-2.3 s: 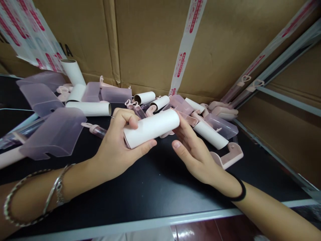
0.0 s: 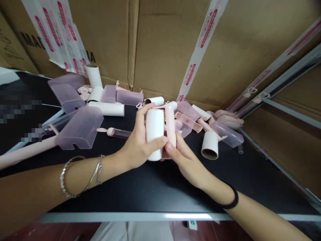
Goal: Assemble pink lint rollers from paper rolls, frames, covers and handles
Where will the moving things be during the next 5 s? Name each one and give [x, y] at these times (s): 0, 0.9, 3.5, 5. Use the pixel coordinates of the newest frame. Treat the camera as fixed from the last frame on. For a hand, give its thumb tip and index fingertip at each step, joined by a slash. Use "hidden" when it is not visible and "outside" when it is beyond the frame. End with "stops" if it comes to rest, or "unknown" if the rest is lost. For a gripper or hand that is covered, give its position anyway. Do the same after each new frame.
white paper roll: [155, 134] [151, 121] [156, 121] hidden
pink roller frame: [170, 131] [164, 121] [177, 119] [169, 114]
left hand: [167, 140]/[156, 108] [157, 119]/[146, 106] [167, 147]/[154, 95] unknown
right hand: [166, 142]/[159, 135] [159, 130]/[154, 139] [170, 137]/[165, 144] [172, 139]/[166, 138]

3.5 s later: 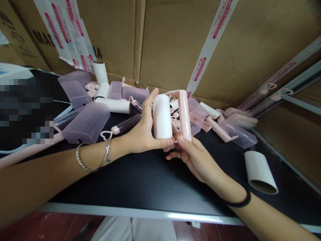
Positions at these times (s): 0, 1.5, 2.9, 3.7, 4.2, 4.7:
white paper roll: [162, 118] hidden [175, 137] [181, 137] [159, 129] [147, 122]
pink roller frame: [184, 116] [175, 112] [189, 138] [192, 131] [170, 130] [157, 120]
right hand: [177, 135]/[171, 142] [179, 137]/[172, 136] [188, 150]/[179, 128] [200, 139]/[182, 114] [212, 121]/[206, 107] unknown

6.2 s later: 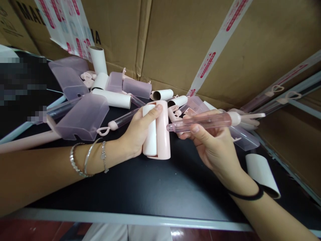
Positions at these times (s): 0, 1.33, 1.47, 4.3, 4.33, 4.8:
white paper roll: [150, 131] [181, 108] [184, 105] hidden hidden hidden
pink roller frame: [163, 131] [201, 110] [206, 107] [252, 125] [257, 127] [257, 127]
clear purple handle with heart loop: [211, 121] [242, 113] [241, 112] [281, 110] stops
translucent purple cover: [197, 131] [197, 131] [197, 131] [255, 132] stops
slim metal blade tool: hidden hidden hidden [274, 148] [274, 148] [280, 167]
left hand: [165, 104]/[162, 112] [131, 115]/[131, 111] [129, 114]/[131, 113] unknown
right hand: [190, 126]/[196, 120] [224, 104]/[224, 109] [225, 104]/[226, 108] [260, 115]/[265, 114] unknown

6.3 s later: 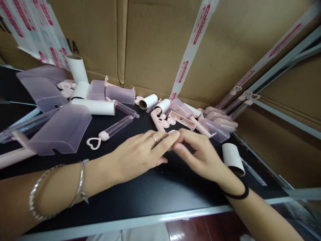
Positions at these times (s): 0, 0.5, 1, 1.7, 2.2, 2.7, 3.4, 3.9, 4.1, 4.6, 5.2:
white paper roll: [233, 159] [232, 157] [178, 142] [163, 127] [153, 119] [164, 130] [168, 130] [168, 132] [166, 133] [171, 136] [172, 133]
round pink end cap: [172, 134] [158, 147] [157, 139] [142, 125] hidden hidden hidden hidden hidden [151, 139] [150, 133]
round pink end cap: hidden hidden hidden hidden [179, 129] [185, 132] [192, 128] [191, 130] [189, 131] hidden hidden
left hand: [165, 151]/[174, 133] [157, 156]/[161, 144] [160, 152]/[165, 125] [157, 124]/[150, 125] [146, 113]/[145, 118] [161, 129]/[150, 129] [163, 134]/[152, 130] [163, 137]/[152, 131] [162, 137]/[151, 131] [150, 142]/[156, 126] [103, 115]/[113, 107]
right hand: [175, 141]/[178, 148] [224, 156]/[234, 156] [180, 150]/[167, 131] [196, 119]/[184, 113] [177, 129]/[179, 128] [190, 132]/[175, 119] [173, 141]/[191, 110] [171, 149]/[195, 111] [170, 151]/[192, 113] [179, 138]/[173, 122] [176, 138]/[172, 122]

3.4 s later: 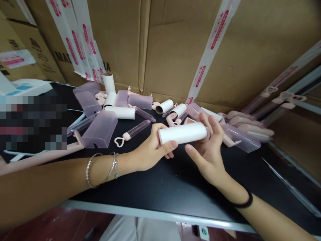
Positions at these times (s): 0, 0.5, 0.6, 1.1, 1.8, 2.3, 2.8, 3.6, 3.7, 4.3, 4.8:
white paper roll: [183, 134] [183, 136] [181, 137] [185, 141] [186, 138] [187, 137] [202, 147] [191, 146] [192, 146] [223, 138] [212, 143]
translucent purple cover: [100, 130] [100, 130] [100, 130] [100, 130] [100, 130] [99, 136] [103, 117] [177, 150] [179, 149] [138, 81] [108, 144]
round pink end cap: hidden hidden hidden [166, 142] [165, 136] [166, 127] hidden hidden hidden hidden hidden
round pink end cap: [207, 133] [206, 136] [204, 136] hidden hidden hidden [212, 129] [201, 132] [202, 134] [237, 121] [217, 129]
left hand: [177, 138]/[167, 133] [177, 140]/[167, 134] [176, 140]/[166, 134] [165, 144]/[172, 130] [127, 119]/[135, 112] [121, 109]/[119, 110] [122, 113]/[114, 99] [184, 152]/[177, 121] [184, 154]/[177, 120] [142, 99]/[142, 62] [148, 124]/[152, 114]
right hand: [187, 145]/[207, 116] [185, 153]/[210, 117] [184, 154]/[207, 119] [195, 143]/[187, 126] [191, 143]/[187, 127] [188, 147]/[193, 125] [203, 142]/[212, 123] [193, 145]/[202, 130] [197, 146]/[209, 129] [224, 135]/[246, 120] [218, 120]/[205, 123]

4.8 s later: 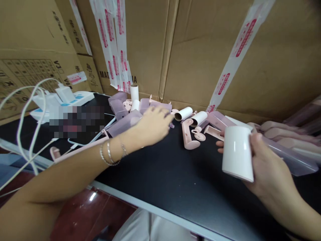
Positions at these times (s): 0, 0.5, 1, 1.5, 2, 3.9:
white paper roll: [238, 153] [219, 169] [219, 173] [215, 182] [221, 174] [214, 164]
pink roller frame: [188, 135] [197, 147] [194, 160] [193, 175] [203, 173] [207, 144]
round pink end cap: [244, 137] [225, 142] [210, 146] [204, 153] [222, 154] hidden
left hand: [168, 128]/[172, 119] [197, 186]/[202, 189] [197, 180]/[195, 179] [207, 213]/[203, 207] [215, 188]/[206, 138] [210, 158]/[208, 158]
right hand: [247, 129]/[230, 131] [207, 146]/[202, 146] [206, 157]/[202, 137] [201, 165]/[196, 143] [208, 164]/[211, 144] [220, 149]/[230, 142]

